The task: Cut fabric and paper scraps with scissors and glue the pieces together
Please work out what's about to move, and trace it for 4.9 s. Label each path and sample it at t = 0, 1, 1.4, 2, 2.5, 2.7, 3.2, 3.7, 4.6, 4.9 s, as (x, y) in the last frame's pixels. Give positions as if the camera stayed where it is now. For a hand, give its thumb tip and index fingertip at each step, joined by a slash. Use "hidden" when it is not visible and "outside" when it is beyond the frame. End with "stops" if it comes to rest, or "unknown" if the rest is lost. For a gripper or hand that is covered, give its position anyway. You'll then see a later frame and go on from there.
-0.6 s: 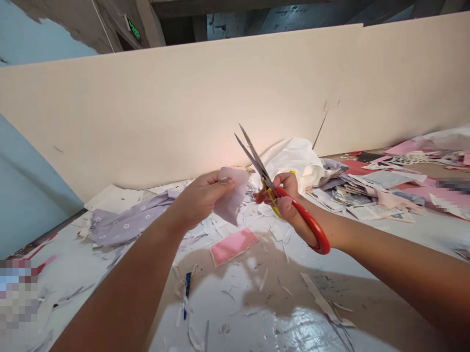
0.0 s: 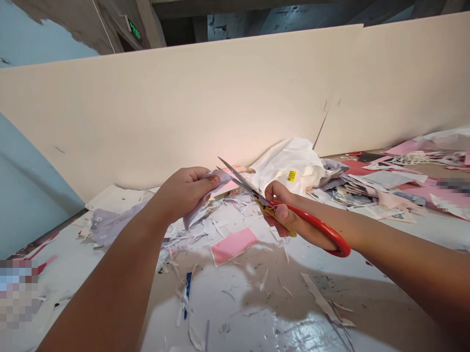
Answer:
small lavender floral fabric piece: (207, 194) (212, 197) (214, 202) (239, 199) (246, 202) (248, 204) (249, 204) (248, 205) stops
left hand: (222, 179)/(211, 193) (227, 184)/(216, 197) (228, 184)/(224, 196) (232, 176)/(230, 179) (238, 181)/(240, 184) (240, 182)/(242, 187) (242, 183)/(244, 187) (239, 183)/(240, 189) (243, 185)/(244, 191) (243, 185)/(247, 188)
right hand: (273, 204)/(275, 209) (268, 206)/(274, 213) (269, 201)/(271, 207) (266, 206)/(263, 208) (267, 205)/(265, 208) (266, 205)/(267, 208) (268, 203)/(269, 207) (268, 209)/(267, 205) (262, 210)/(269, 205) (263, 207)/(269, 206)

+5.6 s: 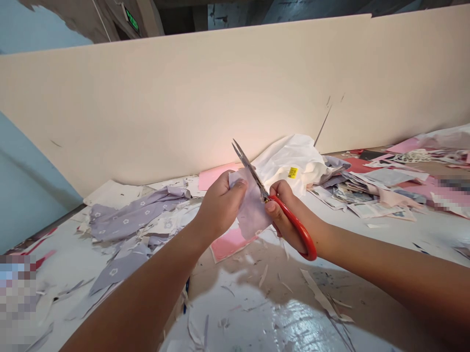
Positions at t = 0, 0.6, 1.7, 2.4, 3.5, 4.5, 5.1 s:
scissors with red and yellow handles: (267, 198) (269, 191) (254, 221) (254, 224) (254, 226) (255, 227) (266, 201)
small lavender floral fabric piece: (250, 203) (241, 197) (213, 177) (209, 177) (211, 179) (210, 177) (232, 192)
left hand: (243, 181)/(245, 187) (232, 176)/(230, 180) (198, 150)/(199, 156) (190, 154)/(191, 161) (194, 155)/(194, 164) (192, 155)/(194, 164) (223, 168)/(222, 176)
right hand: (264, 202)/(272, 202) (260, 195)/(260, 205) (269, 241)/(257, 224) (266, 245)/(259, 229) (256, 241)/(258, 230) (251, 237)/(259, 235) (262, 206)/(266, 213)

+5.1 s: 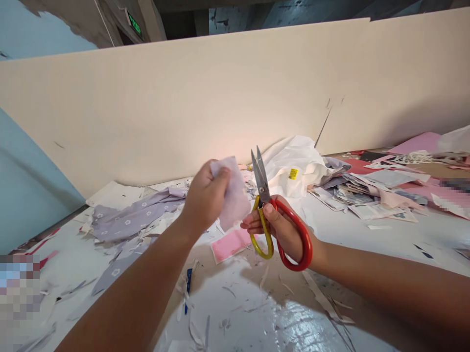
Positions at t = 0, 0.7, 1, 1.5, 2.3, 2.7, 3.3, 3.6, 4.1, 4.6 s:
scissors with red and yellow handles: (267, 202) (295, 176) (281, 187) (287, 177) (275, 197) (265, 207) (261, 222) (265, 221) stops
small lavender floral fabric piece: (233, 194) (263, 197) (259, 202) (215, 172) (237, 188) (225, 181) (232, 177) (241, 181) stops
left hand: (224, 169)/(223, 178) (246, 184)/(260, 221) (256, 189)/(261, 213) (218, 176)/(214, 176) (235, 184)/(234, 178) (225, 178)/(221, 172) (232, 172)/(223, 174) (241, 178)/(231, 181) (239, 182)/(230, 185) (238, 186)/(229, 188)
right hand: (263, 207)/(266, 214) (274, 186)/(286, 184) (263, 199)/(276, 203) (273, 188)/(287, 188) (266, 201)/(276, 199) (264, 217)/(272, 208) (267, 232)/(262, 226) (270, 228)/(263, 226) (272, 234)/(263, 229) (272, 230)/(264, 228)

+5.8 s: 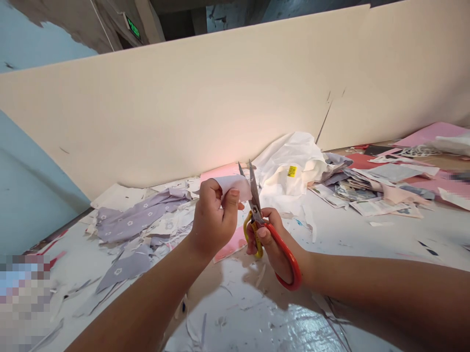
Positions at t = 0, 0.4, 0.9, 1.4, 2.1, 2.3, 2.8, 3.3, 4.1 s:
scissors with red and yellow handles: (259, 220) (260, 219) (256, 216) (259, 203) (257, 206) (254, 214) (256, 232) stops
small lavender floral fabric piece: (234, 187) (235, 187) (222, 189) (233, 236) (225, 210) (225, 204) (231, 209) (235, 218) (237, 220)
left hand: (234, 192)/(225, 192) (235, 192)/(226, 192) (218, 193)/(227, 174) (226, 232)/(232, 230) (220, 185)/(221, 187) (219, 181)/(220, 187) (224, 180)/(221, 182) (230, 184)/(225, 186) (231, 185)/(227, 187)
right hand: (262, 227)/(255, 225) (260, 227)/(255, 224) (259, 223)/(257, 217) (247, 228)/(255, 232) (252, 223)/(255, 212) (258, 242)/(249, 215) (263, 245)/(245, 228) (259, 238)/(243, 224) (259, 237)/(245, 226)

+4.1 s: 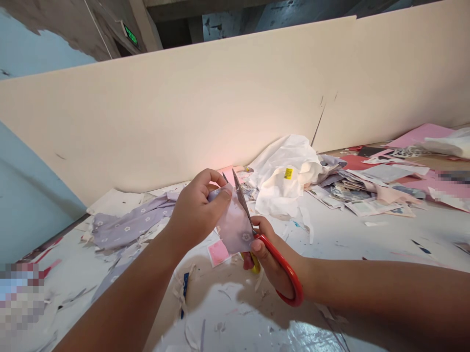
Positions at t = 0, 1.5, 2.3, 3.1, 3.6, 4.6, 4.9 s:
scissors with red and yellow handles: (254, 234) (252, 235) (264, 210) (272, 209) stops
small lavender floral fabric piece: (234, 223) (229, 223) (225, 216) (232, 208) (231, 196) (229, 244) (229, 245)
left hand: (228, 189)/(224, 191) (221, 187)/(218, 181) (215, 199)/(217, 189) (214, 189)/(212, 196) unknown
right hand: (256, 239)/(243, 229) (250, 242)/(244, 238) (267, 214)/(268, 209) (257, 233)/(240, 218) (255, 192)/(258, 199) (247, 231)/(249, 232) (247, 231)/(248, 232)

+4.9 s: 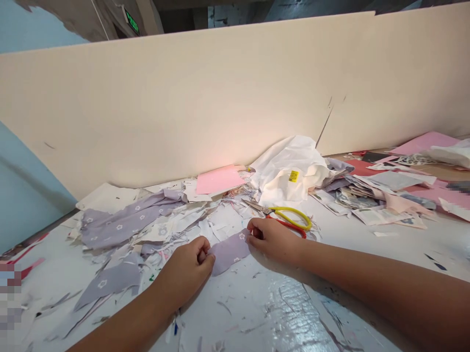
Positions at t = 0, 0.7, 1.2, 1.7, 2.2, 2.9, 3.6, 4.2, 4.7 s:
left hand: (211, 257)/(207, 260) (205, 251)/(207, 247) (215, 260)/(219, 258) (214, 262)/(221, 257) (215, 263)/(222, 255) (216, 265)/(227, 253) (214, 261)/(224, 251) (209, 255)/(215, 256) (211, 258)/(216, 260)
right hand: (250, 238)/(251, 238) (254, 229)/(248, 224) (249, 237)/(244, 239) (248, 236)/(241, 239) (249, 238)/(239, 241) (247, 242)/(237, 246) (248, 238)/(241, 239) (249, 233)/(242, 235) (250, 235)/(246, 238)

